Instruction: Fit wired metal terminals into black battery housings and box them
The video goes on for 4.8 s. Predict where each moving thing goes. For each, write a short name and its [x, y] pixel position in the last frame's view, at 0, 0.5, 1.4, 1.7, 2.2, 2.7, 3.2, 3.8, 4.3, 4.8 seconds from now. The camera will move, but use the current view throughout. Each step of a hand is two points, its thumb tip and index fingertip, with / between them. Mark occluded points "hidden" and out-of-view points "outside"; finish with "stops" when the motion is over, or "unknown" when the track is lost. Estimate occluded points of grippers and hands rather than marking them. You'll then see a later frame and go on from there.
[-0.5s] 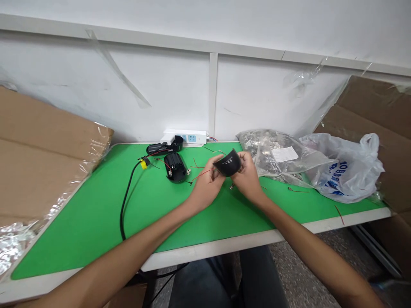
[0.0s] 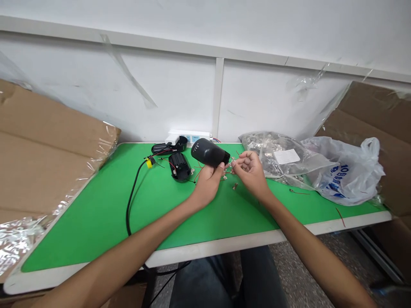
black battery housing: [209, 153] [212, 155] [213, 155] [219, 159] [216, 156] [217, 151] [220, 151] [221, 155] [222, 155] [225, 160]
left hand: [227, 163]/[228, 159] [229, 166]/[232, 162] [229, 166]/[233, 165] [230, 170]/[232, 175] [228, 168]/[232, 171] [230, 175]/[225, 163] [234, 176]/[227, 161] [226, 179]/[228, 165] [227, 179]/[229, 167] [227, 184]/[230, 173]
right hand: [232, 163]/[241, 158] [230, 164]/[240, 158] [231, 165]/[239, 159] [232, 167]/[239, 160] [230, 166]/[238, 160] [228, 170]/[230, 166] [228, 168]/[232, 167] [229, 179]/[224, 174] [228, 178]/[225, 175] [227, 180]/[225, 180]

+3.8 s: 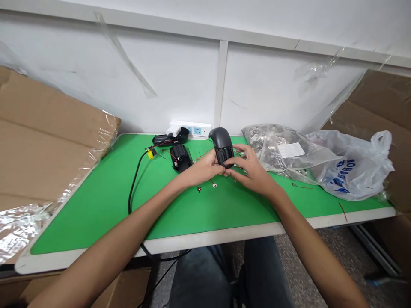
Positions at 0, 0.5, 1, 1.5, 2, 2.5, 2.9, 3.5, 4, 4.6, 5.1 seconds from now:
left hand: [227, 171]/[229, 157] [228, 171]/[230, 159] [228, 176]/[231, 165] [228, 168]/[228, 164] [228, 171]/[229, 164] [230, 171]/[227, 165] [229, 171]/[227, 165] [231, 166]/[228, 157] [232, 167]/[228, 158] [235, 167]/[233, 157] [237, 170]/[234, 159]
right hand: [230, 171]/[226, 166] [229, 170]/[226, 167] [228, 172]/[227, 172] [235, 167]/[231, 165] [229, 173]/[229, 171] [231, 169]/[226, 166] [231, 170]/[226, 167] [234, 167]/[231, 163] [235, 168]/[232, 166] [236, 168]/[238, 167] [235, 168]/[237, 168]

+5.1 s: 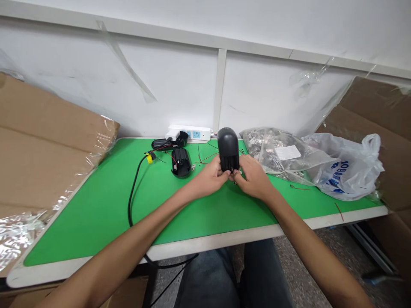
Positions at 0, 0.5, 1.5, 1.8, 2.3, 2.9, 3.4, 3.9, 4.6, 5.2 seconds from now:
black battery housing: [229, 149] [224, 138] [217, 163] [228, 194] [229, 200] [235, 200] [233, 164] [253, 161] [208, 141] [218, 158]
left hand: [237, 173]/[234, 162] [230, 166]/[227, 150] [201, 134]/[202, 131] [234, 159]/[228, 162] [235, 166]/[231, 166] [237, 166]/[235, 167] [218, 152]/[221, 154] [234, 168]/[234, 161] [210, 149]/[202, 127] [208, 159]/[220, 148]
right hand: [235, 171]/[237, 171] [240, 159]/[240, 163] [261, 151]/[253, 152] [241, 167]/[237, 176] [236, 171]/[243, 178] [233, 171]/[239, 176] [259, 149]/[241, 150] [268, 147]/[250, 152] [228, 137]/[226, 143] [218, 188]/[215, 188]

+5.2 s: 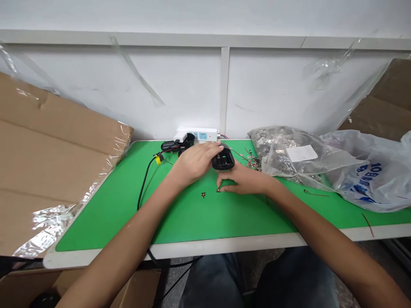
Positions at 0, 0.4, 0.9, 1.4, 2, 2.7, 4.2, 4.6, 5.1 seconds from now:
black battery housing: [222, 159] [219, 152] [216, 142] [222, 148] [227, 153] [226, 158] [230, 158] [221, 152] [227, 158]
metal terminal with wire: [218, 189] [214, 179] [224, 154] [232, 151] hidden hidden hidden hidden hidden
left hand: [212, 161]/[223, 149] [208, 155]/[218, 138] [220, 148]/[220, 145] [225, 155]/[225, 148] [225, 162]/[229, 150] [230, 172]/[232, 146] [231, 173]/[234, 148] [231, 163]/[219, 145] [234, 170]/[225, 149]
right hand: [222, 191]/[219, 190] [217, 180]/[218, 183] [224, 153]/[223, 157] [231, 152]/[231, 157] [229, 152]/[233, 159] [234, 156]/[235, 160] [236, 155]/[235, 159] [229, 153]/[228, 154] [229, 155]/[229, 161]

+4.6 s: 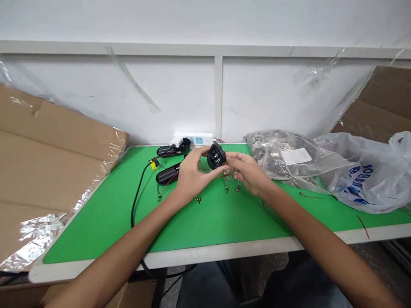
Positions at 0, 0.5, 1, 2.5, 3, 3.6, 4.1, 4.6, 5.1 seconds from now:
black battery housing: [216, 157] [222, 162] [222, 166] [219, 176] [220, 179] [221, 178] [216, 167] [221, 168] [222, 169]
left hand: [226, 168]/[214, 150] [230, 174]/[220, 154] [231, 180]/[224, 156] [226, 181]/[220, 162] [228, 182]/[223, 168] [227, 181]/[224, 170] [215, 184]/[212, 155] [220, 182]/[221, 149] [227, 182]/[228, 158]
right hand: [223, 158]/[223, 159] [223, 160]/[225, 165] [224, 160]/[227, 167] [224, 182]/[220, 171] [221, 183]/[222, 172] [221, 183]/[225, 174] [232, 163]/[226, 161] [222, 167]/[223, 171] [223, 166]/[230, 171]

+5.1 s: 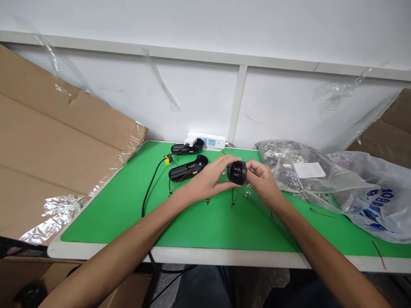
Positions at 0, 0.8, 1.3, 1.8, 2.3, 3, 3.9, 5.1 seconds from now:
black battery housing: [237, 173] [241, 178] [241, 180] [239, 167] [255, 174] [230, 153] [235, 156] outside
left hand: [240, 186]/[244, 163] [242, 194]/[245, 165] [242, 203]/[247, 169] [238, 177]/[244, 157] [237, 165]/[238, 184] [234, 165]/[230, 162] [239, 172]/[234, 163] outside
right hand: [239, 170]/[244, 176] [246, 168]/[240, 163] [247, 180]/[236, 180] [250, 157]/[228, 174] [263, 176]/[262, 160] [251, 194]/[247, 193] [246, 166]/[245, 166] [237, 199]/[231, 193]

